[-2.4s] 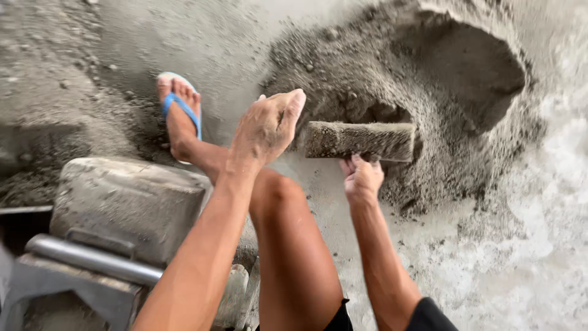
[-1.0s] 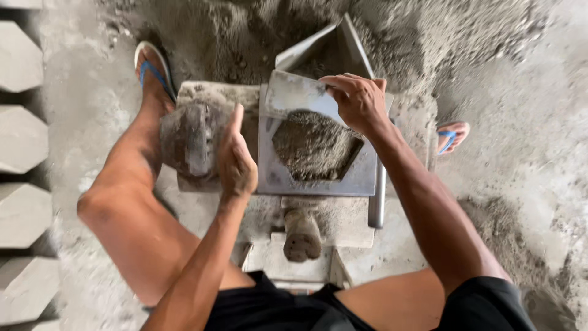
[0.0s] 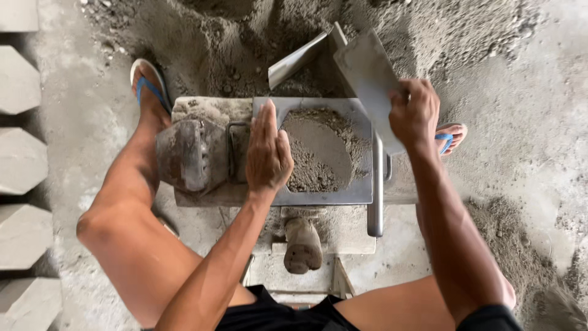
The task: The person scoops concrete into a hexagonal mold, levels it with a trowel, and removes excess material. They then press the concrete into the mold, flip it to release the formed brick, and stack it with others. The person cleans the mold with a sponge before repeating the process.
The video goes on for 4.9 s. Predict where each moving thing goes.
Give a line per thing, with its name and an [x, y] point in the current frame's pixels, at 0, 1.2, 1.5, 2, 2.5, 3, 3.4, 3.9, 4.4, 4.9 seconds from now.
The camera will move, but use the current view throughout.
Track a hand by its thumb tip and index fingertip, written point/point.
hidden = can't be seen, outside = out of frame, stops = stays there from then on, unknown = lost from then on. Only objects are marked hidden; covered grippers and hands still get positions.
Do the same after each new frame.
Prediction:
flat metal trowel plate: [372, 87] [303, 163] [455, 190] outside [488, 311] hidden hidden hidden hidden hidden
hexagonal press lid with handle: [193, 154] [193, 154] [193, 154] [193, 154] [193, 154] [193, 154] [190, 157] [212, 138] [317, 152] [317, 149]
steel pipe: [376, 179] [376, 179] [376, 179] [376, 179] [376, 179] [376, 179] [376, 179] [379, 167] [378, 165] [380, 175]
left hand: [286, 140]/[277, 112] [273, 139]/[286, 107] [448, 146]/[463, 130] outside [550, 234]/[543, 233] [250, 143]/[242, 134] [199, 147]/[174, 152] [223, 135]/[199, 124] [344, 168]/[334, 148] [351, 167]/[343, 129]
right hand: [382, 104]/[387, 95] [315, 175]/[319, 163] [464, 209]/[466, 199] outside [541, 282]/[539, 279] [293, 154]/[284, 133] [204, 150]/[191, 139] [389, 180]/[399, 175] [397, 180]/[396, 176] [394, 197]/[398, 183]

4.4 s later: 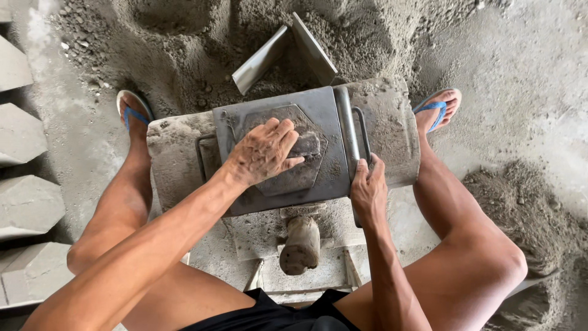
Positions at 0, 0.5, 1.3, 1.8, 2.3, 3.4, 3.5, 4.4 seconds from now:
steel pipe: [351, 152] [357, 162] [287, 177] [294, 184] [301, 168] [299, 177] [309, 173] [306, 179]
left hand: [303, 164]/[289, 145] [311, 161]/[297, 124] [276, 211]/[236, 145] [278, 207]/[232, 148] [279, 203]/[235, 143] [279, 210]/[236, 146] [274, 199]/[237, 140] [269, 194]/[235, 136]
right hand: [367, 165]/[370, 161] [371, 183]/[375, 168] [255, 165]/[267, 191] [253, 172]/[267, 189] [270, 159]/[277, 178] [280, 178]/[285, 202] [286, 168]/[287, 190] [283, 182]/[287, 203]

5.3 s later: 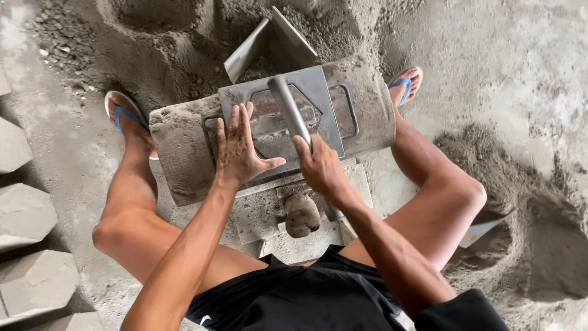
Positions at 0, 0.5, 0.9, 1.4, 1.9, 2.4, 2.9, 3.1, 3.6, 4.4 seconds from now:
square steel mold with hexagonal cavity: [281, 126] [281, 126] [281, 126] [285, 129] [275, 114] [297, 188] [309, 234] [306, 217] [298, 208] [287, 220]
hexagonal press lid with handle: [279, 122] [279, 122] [279, 122] [279, 122] [277, 114] [297, 189] [314, 241] [313, 230] [311, 238] [309, 233]
steel pipe: [305, 147] [369, 129] [381, 107] [395, 111] stops
hexagonal concrete brick: hidden hidden hidden hidden hidden hidden [301, 206] [300, 193] [300, 215] [300, 215]
left hand: [287, 170]/[246, 113] [345, 116]/[332, 91] [379, 92]/[386, 94] [205, 118]/[213, 127] [201, 108]/[209, 123] [217, 175]/[228, 189] [238, 218]/[245, 232] [242, 213]/[248, 226] [248, 217]/[247, 224] [320, 261]/[307, 236]
right hand: [292, 147]/[301, 165] [364, 122]/[370, 141] [389, 111]/[400, 104] [343, 94]/[342, 87] [329, 78]/[326, 78] [350, 147]/[348, 145] [359, 186]/[357, 187] [354, 185]/[350, 186] [347, 197]/[346, 192] [323, 252]/[318, 236]

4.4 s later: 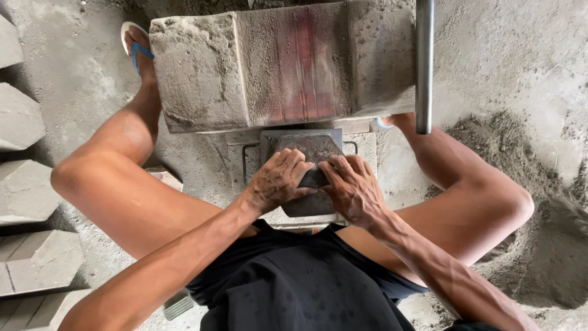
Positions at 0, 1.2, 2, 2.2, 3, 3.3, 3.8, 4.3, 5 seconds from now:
hexagonal press lid with handle: [311, 175] [178, 70] stops
hexagonal concrete brick: [304, 153] [304, 153] [313, 148] [286, 73] hidden hidden hidden hidden hidden
left hand: [319, 199]/[310, 172] [192, 77]/[185, 81] [243, 126]/[270, 118] [174, 47]/[216, 31] unknown
right hand: [324, 191]/[322, 173] [232, 36]/[209, 7] [353, 128]/[344, 129] [360, 33]/[326, 57] unknown

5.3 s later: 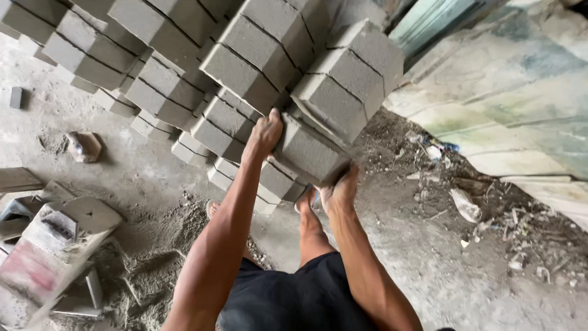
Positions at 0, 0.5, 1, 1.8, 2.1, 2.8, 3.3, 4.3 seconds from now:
hexagonal concrete brick: [311, 149] [316, 136] [316, 135] [316, 133] [316, 135] [310, 131] [310, 131] hidden
black hexagonal base plate: [299, 172] [303, 152] [304, 149] [303, 148] [303, 150] [300, 149] [155, 209] outside
left hand: [280, 117]/[281, 134] [289, 104]/[288, 127] [287, 101]/[287, 123] [282, 99]/[284, 121] [282, 108]/[286, 119] [264, 125]/[275, 134] [85, 205]/[119, 203] outside
right hand: [352, 144]/[346, 149] [330, 154]/[342, 147] [315, 160]/[341, 141] [346, 148]/[342, 147] [347, 141]/[339, 145] [325, 177]/[321, 165] [207, 207]/[200, 201] outside

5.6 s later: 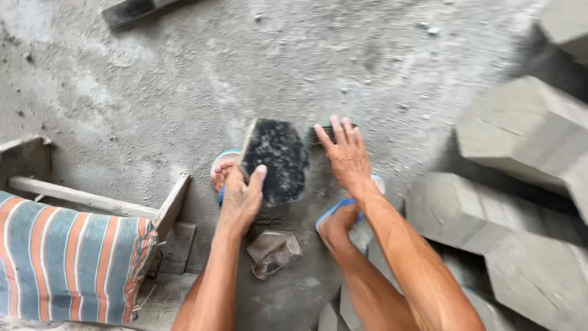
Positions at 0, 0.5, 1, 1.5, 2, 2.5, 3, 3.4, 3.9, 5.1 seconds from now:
black hexagonal base plate: [274, 162] [533, 101] hidden hidden hidden hidden hidden hidden hidden hidden
green scrub brush: [329, 134] outside hidden hidden hidden hidden hidden hidden hidden hidden
left hand: [261, 175]/[252, 165] [523, 165]/[480, 79] unknown

